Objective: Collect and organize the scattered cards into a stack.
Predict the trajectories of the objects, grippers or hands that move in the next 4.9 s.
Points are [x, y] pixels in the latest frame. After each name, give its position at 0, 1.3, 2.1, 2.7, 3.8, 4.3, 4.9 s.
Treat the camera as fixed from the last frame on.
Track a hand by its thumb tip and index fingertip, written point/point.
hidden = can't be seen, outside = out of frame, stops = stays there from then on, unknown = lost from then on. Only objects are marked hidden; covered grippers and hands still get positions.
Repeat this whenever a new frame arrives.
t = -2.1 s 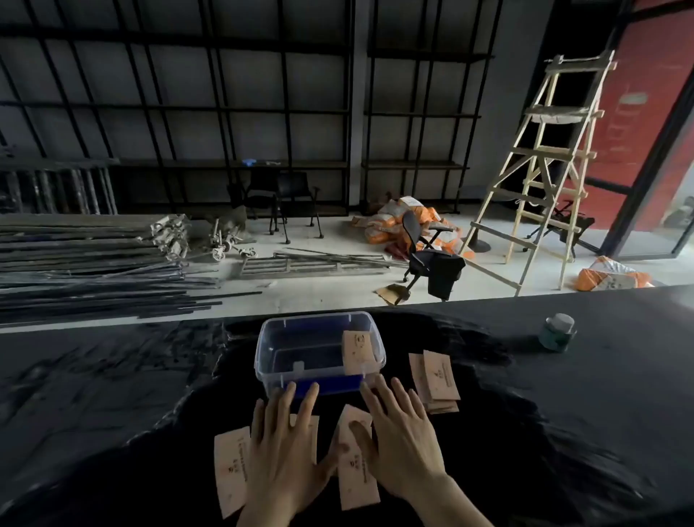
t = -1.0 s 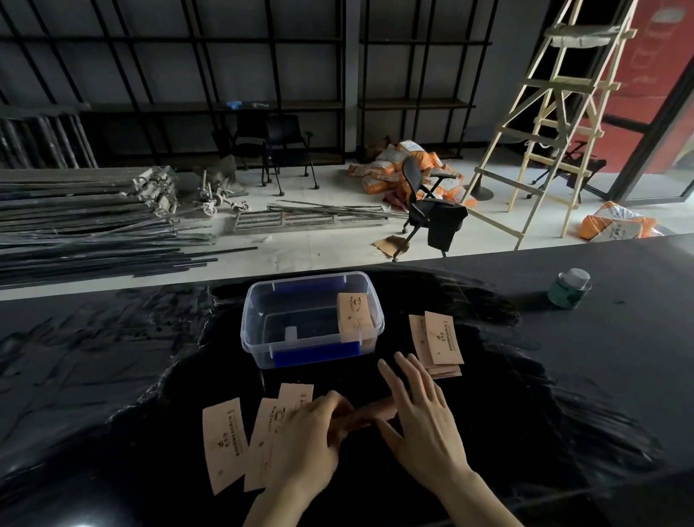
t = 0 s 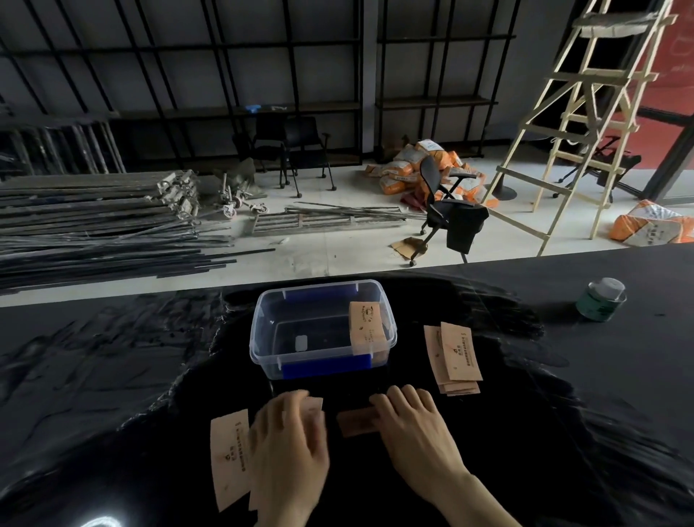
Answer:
stack of brown cards: [362, 420] [362, 414] [360, 418] [355, 422] [366, 408] [358, 415] [403, 380]
left hand: [324, 414]/[312, 390] [359, 426]/[361, 385] [334, 418]/[361, 399] [271, 420]/[243, 394] [350, 403]/[366, 384] [352, 430]/[363, 393] [394, 395]/[392, 371]
right hand: [378, 432]/[375, 405] [371, 429]/[370, 386] [371, 425]/[382, 369] [363, 424]/[373, 387] [361, 431]/[381, 367] [362, 426]/[373, 380] [408, 390]/[429, 363]

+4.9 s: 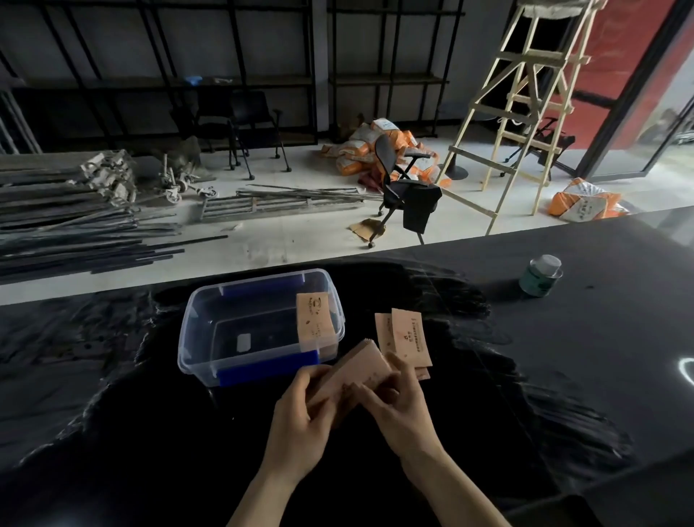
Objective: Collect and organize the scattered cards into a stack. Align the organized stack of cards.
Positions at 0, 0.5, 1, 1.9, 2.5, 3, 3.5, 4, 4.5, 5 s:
stack of brown cards: [350, 377] [410, 318] [402, 341] [284, 404] [289, 398] [294, 393] [281, 406] [270, 415] [274, 414] [270, 420]
left hand: [341, 393]/[339, 367] [405, 320]/[393, 322] [399, 335]/[376, 333] [283, 418]/[299, 405] unknown
right hand: [357, 385]/[379, 354] [419, 310]/[420, 306] [411, 332]/[416, 335] [297, 427]/[294, 371] unknown

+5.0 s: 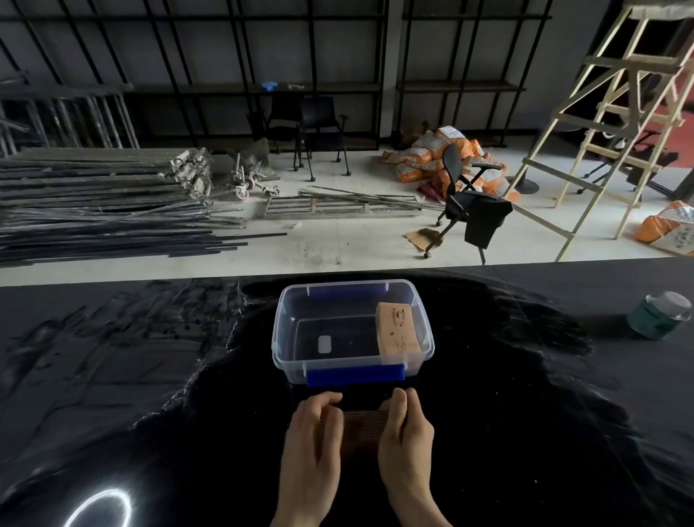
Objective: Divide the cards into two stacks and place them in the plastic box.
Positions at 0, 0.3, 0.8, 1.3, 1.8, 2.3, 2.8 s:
stack of brown cards: [361, 430] [359, 429] [351, 384] [293, 362] [335, 351] [362, 372] [365, 375]
clear plastic box with blue latches: [352, 331] [352, 331] [352, 331] [354, 331] [349, 373] stops
left hand: [343, 408]/[345, 394] [352, 446]/[372, 394] [351, 399]/[340, 381] [287, 359]/[290, 357] [335, 341]/[329, 346] [367, 368]/[324, 351] [369, 370]/[353, 372]
right hand: [399, 390]/[385, 410] [395, 388]/[382, 410] [364, 385]/[370, 361] [343, 372]/[346, 333] [412, 377]/[415, 341] [452, 381]/[471, 346] [449, 381]/[470, 348]

